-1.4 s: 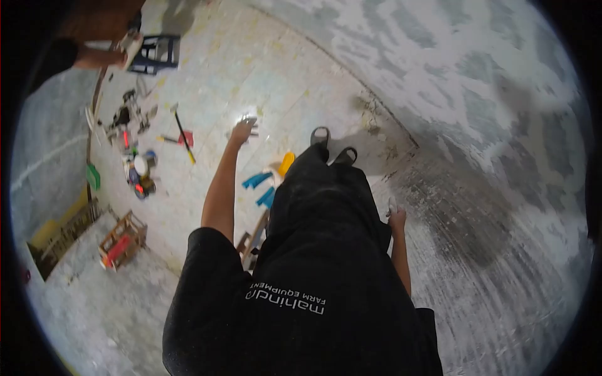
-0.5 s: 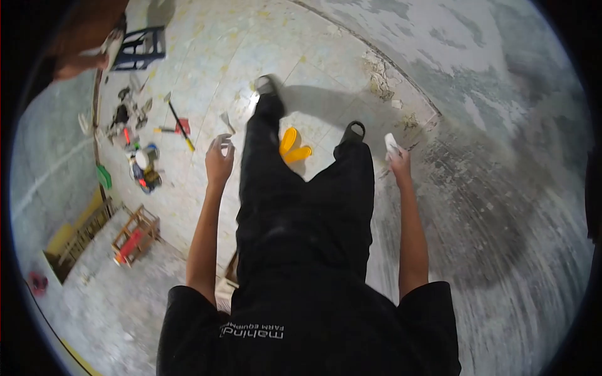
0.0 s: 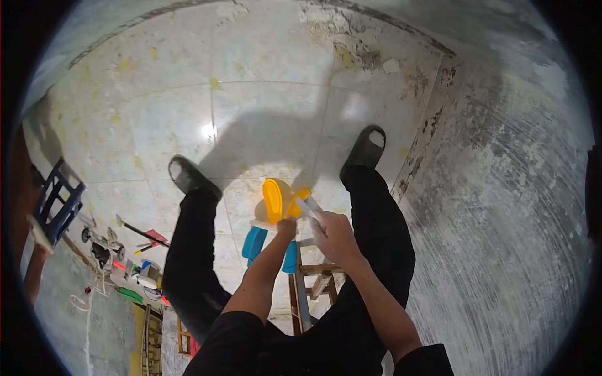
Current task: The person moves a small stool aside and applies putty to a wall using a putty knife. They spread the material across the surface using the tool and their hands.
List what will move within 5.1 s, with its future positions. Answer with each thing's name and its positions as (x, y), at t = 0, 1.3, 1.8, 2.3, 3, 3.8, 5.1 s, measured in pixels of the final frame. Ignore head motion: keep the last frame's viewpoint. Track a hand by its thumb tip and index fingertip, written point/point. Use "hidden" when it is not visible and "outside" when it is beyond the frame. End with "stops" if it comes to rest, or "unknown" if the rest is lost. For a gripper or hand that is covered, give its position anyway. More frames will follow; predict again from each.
small stool with yellow bunny ears and blue legs: (277, 224) (263, 229) (259, 210) (280, 195) (296, 184) (315, 203) hidden
small white putty scraper: (310, 209) (315, 203) (310, 211) (374, 197) (391, 199) (393, 158) (397, 44)
left hand: (294, 226)/(294, 222) (264, 235)/(268, 229) (262, 221)/(268, 211) (281, 208)/(282, 203) (314, 228)/(314, 219) (303, 207)/(299, 192) (323, 119)/(318, 116)
right hand: (311, 220)/(312, 215) (317, 212)/(318, 212) (311, 218)/(311, 217) (370, 199)/(362, 192) (386, 195)/(382, 201) (390, 160)/(384, 173) (400, 52)/(399, 47)

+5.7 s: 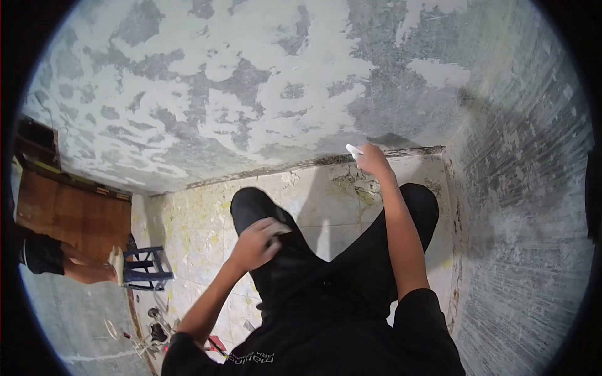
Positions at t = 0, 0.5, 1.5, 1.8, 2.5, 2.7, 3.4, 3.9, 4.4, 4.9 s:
small white putty scraper: (354, 151) (333, 160) (345, 161) (340, 161) (289, 79) (294, 76) (299, 81) (298, 85) (309, 62) (333, 65)
left hand: (275, 240)/(285, 230) (263, 313)/(264, 311) (260, 313)/(260, 311) (261, 296)/(261, 291) (256, 118)/(246, 96) (260, 112)/(246, 90) unknown
right hand: (356, 155)/(358, 156) (335, 164)/(339, 165) (348, 165)/(349, 163) (342, 164)/(345, 163) (310, 85)/(306, 83) (303, 92)/(303, 92) (315, 90)/(302, 82) (325, 84)/(310, 76) (309, 79)/(297, 66) (308, 81)/(309, 84)

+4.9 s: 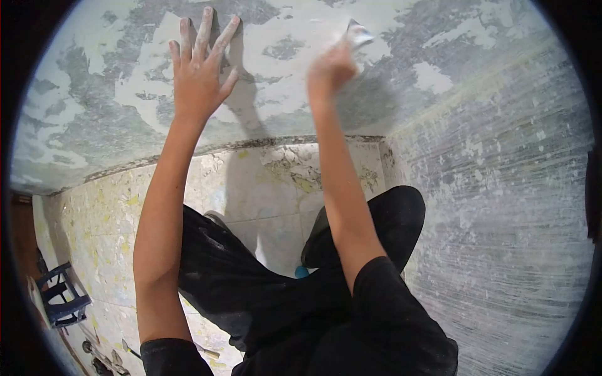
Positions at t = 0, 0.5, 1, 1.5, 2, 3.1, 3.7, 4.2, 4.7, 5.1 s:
small white putty scraper: (357, 36) (315, 32) (312, 31) (305, 22) (295, 13) outside (329, 48) (346, 100) (328, 168) (338, 127)
right hand: (314, 43)/(312, 46) (301, 47)/(311, 26) (314, 43)/(316, 32) (291, 39)/(293, 17) (301, 34)/(313, 7) (291, 8)/outside (233, 57)/(228, 48) (351, 110)/(344, 103) (340, 172)/(338, 170) (352, 134)/(345, 134)

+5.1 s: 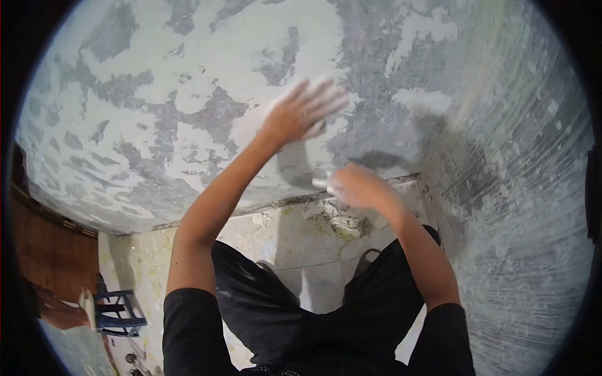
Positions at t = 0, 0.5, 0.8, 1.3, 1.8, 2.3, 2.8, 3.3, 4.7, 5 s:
small white putty scraper: (325, 183) (311, 43) (326, 25) (318, 27) (329, 25) (329, 27) (298, 67) (301, 78) (320, 200) (320, 202)
left hand: (328, 128)/(350, 102) (196, 90)/(177, 67) (197, 92)/(179, 70) (196, 91)/(177, 71) (195, 92)/(178, 73) (197, 92)/(179, 73) (198, 92)/(181, 74) (197, 93)/(180, 73) (293, 37)/outside (299, 98)/(318, 65)
right hand: (337, 187)/(334, 188) (319, 67)/(314, 65) (329, 59)/(316, 50) (331, 41)/(328, 39) (332, 58)/(329, 60) (324, 61)/(322, 59) (312, 83)/(300, 79) (317, 94)/(312, 89) (326, 205)/(331, 200) (326, 205)/(331, 201)

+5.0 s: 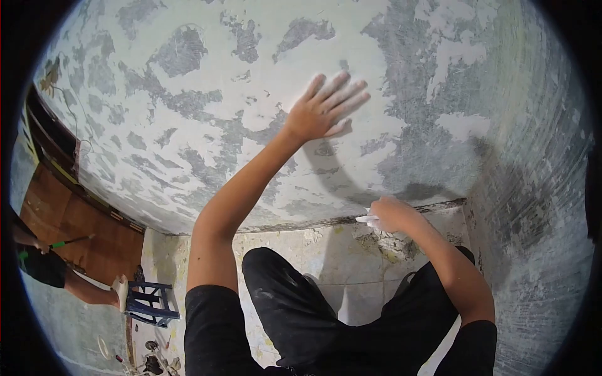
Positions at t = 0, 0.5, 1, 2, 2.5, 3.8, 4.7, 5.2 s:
small white putty scraper: (368, 219) (362, 222) (302, 228) (187, 236) (109, 277) (227, 352) (179, 365) (113, 257)
left hand: (352, 123)/(367, 94) (279, 217)/(291, 203) (209, 262)/(209, 256) (114, 265)/(119, 260) (116, 298)/(124, 293) (123, 331)/(130, 330) (114, 274)/(119, 272) (108, 246)/(111, 242)
right hand: (373, 222)/(378, 219) (357, 228)/(364, 224) (301, 231)/(307, 228) (182, 245)/(188, 240) (105, 276)/(114, 280) (219, 353)/(233, 357) (173, 357)/(184, 365) (110, 255)/(118, 255)

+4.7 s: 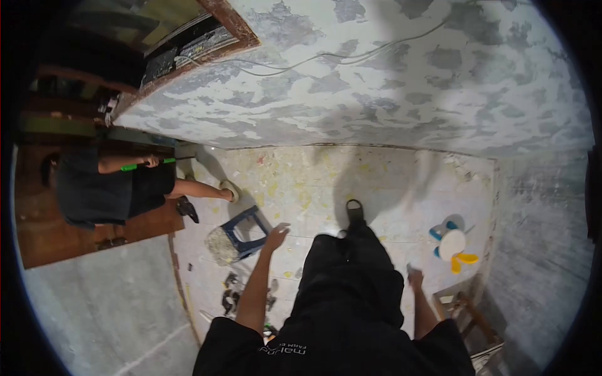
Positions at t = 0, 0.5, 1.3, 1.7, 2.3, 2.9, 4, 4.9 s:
small white putty scraper: (411, 270) (380, 216) (381, 272) (404, 177) (358, 115) (403, 175) (483, 322) (473, 238)
left hand: (289, 230)/(289, 225) (273, 201)/(275, 193) (292, 96)/(307, 81) (304, 90)/(310, 77) (298, 95)/(306, 87) (383, 186)/(383, 181) (437, 311)/(437, 304) (387, 229)/(384, 219)
right hand: (407, 267)/(408, 269) (376, 215)/(379, 210) (380, 269)/(383, 271) (402, 175)/(407, 170) (356, 118)/(358, 112) (397, 181)/(402, 177) (484, 321)/(480, 321) (472, 241)/(470, 240)

